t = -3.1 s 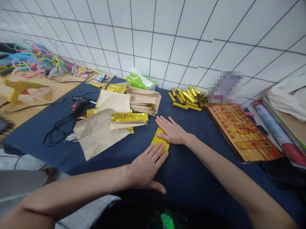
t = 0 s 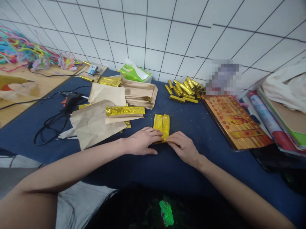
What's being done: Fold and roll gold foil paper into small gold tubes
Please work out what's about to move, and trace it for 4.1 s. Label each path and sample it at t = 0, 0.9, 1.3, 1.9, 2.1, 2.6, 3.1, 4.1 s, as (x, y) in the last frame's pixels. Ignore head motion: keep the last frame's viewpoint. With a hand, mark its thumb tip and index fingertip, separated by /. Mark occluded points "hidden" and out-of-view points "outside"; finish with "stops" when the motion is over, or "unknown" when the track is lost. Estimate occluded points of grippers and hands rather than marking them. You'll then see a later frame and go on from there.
left hand: (158, 153)/(165, 141) (160, 140)/(158, 142) (161, 139)/(160, 141) (160, 138)/(159, 132) (159, 138)/(162, 131) (160, 138)/(165, 133) (160, 137)/(164, 132) (160, 136)/(162, 131)
right hand: (169, 142)/(164, 142) (169, 138)/(167, 139) (170, 139)/(168, 138) (171, 140)/(167, 134) (171, 140)/(166, 138) (172, 140)/(167, 133) (171, 139)/(167, 134) (163, 152)/(163, 138)

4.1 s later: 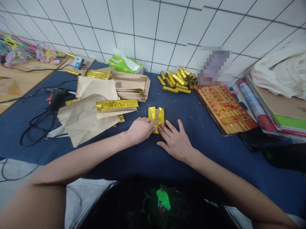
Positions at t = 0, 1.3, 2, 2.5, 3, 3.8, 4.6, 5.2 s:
folded gold foil paper: (156, 120) (158, 122) (159, 131) (159, 131) (159, 131) (159, 130) (160, 131) (162, 132)
left hand: (154, 128)/(157, 122) (157, 147)/(155, 133) (152, 135)/(157, 131) (157, 141)/(159, 131) (163, 163)/(157, 131) (160, 158)/(160, 130) (162, 158)/(158, 128) (161, 156)/(161, 131)
right hand: (158, 142)/(157, 129) (158, 153)/(159, 135) (164, 131)/(163, 130) (162, 132)/(163, 131) (164, 131)/(163, 131) (161, 142)/(160, 127) (152, 121)/(154, 120) (152, 117)/(155, 121)

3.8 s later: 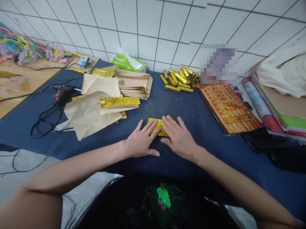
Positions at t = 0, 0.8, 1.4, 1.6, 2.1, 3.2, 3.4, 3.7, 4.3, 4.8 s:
folded gold foil paper: (160, 127) (161, 128) (163, 129) (163, 127) (162, 126) (158, 130) (159, 128) (159, 123) stops
left hand: (160, 155)/(161, 128) (162, 155)/(159, 126) (161, 152)/(162, 129) (153, 124)/(150, 112) (160, 115)/(154, 123) (158, 116)/(155, 120) (156, 115)/(155, 118) (158, 111)/(151, 114) (151, 110)/(150, 112) (154, 117)/(155, 116)
right hand: (162, 139)/(161, 125) (153, 118)/(156, 118) (154, 115)/(157, 118) (160, 110)/(162, 115) (161, 111)/(163, 118) (158, 116)/(162, 123) (160, 114)/(165, 121) (161, 113)/(162, 119) (162, 113)/(166, 120) (162, 116)/(162, 116)

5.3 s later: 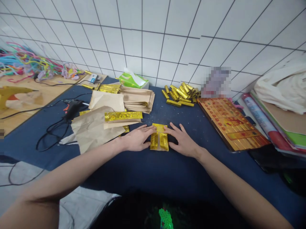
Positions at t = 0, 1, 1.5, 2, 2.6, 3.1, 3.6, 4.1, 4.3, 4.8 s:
left hand: (149, 143)/(157, 134) (152, 149)/(155, 144) (152, 142)/(156, 143) (155, 140)/(158, 136) (154, 140)/(158, 136) (155, 144)/(156, 139) (158, 159)/(159, 139) (158, 163)/(159, 140) stops
right hand: (170, 142)/(162, 133) (168, 144)/(164, 144) (166, 145)/(164, 145) (166, 140)/(167, 142) (167, 142)/(164, 143) (164, 149)/(164, 148) (162, 156)/(161, 146) (162, 151)/(163, 147) (160, 150)/(164, 148) (160, 143)/(162, 146)

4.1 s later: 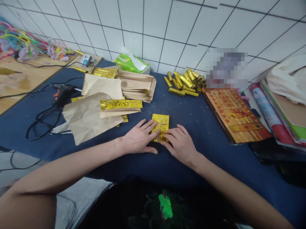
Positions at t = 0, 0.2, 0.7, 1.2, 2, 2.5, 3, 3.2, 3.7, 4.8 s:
left hand: (158, 153)/(160, 131) (158, 153)/(160, 131) (157, 153)/(159, 131) (158, 152)/(161, 131) (157, 153)/(162, 131) (156, 148)/(161, 132) (158, 133)/(160, 133) (158, 133)/(161, 131) (156, 130)/(159, 129) (159, 151)/(167, 132)
right hand: (163, 142)/(164, 138) (161, 141)/(165, 139) (161, 134)/(162, 137) (164, 136)/(164, 137) (167, 141)/(161, 133) (167, 135)/(165, 138) (166, 137)/(165, 130) (169, 130)/(166, 131) (168, 129)/(167, 128) (170, 127)/(169, 126)

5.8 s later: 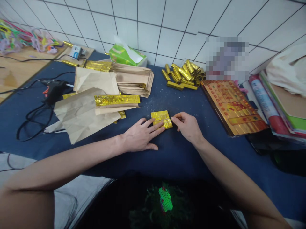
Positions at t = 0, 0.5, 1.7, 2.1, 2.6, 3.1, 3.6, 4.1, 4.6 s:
folded gold foil paper: (162, 120) (160, 126) stops
left hand: (159, 149)/(166, 128) (169, 161)/(168, 134) (165, 165)/(166, 138) (170, 163)/(168, 135) (163, 159)/(164, 135) (165, 163)/(165, 136) (165, 163)/(164, 138) (168, 149)/(165, 132) (158, 134)/(164, 127)
right hand: (172, 118)/(172, 120) (172, 121)/(172, 124) (171, 124)/(172, 125) (172, 119)/(167, 118) (167, 134)/(162, 125) (168, 138)/(164, 124) (167, 140)/(166, 122) (167, 134)/(161, 123) (168, 134)/(161, 124)

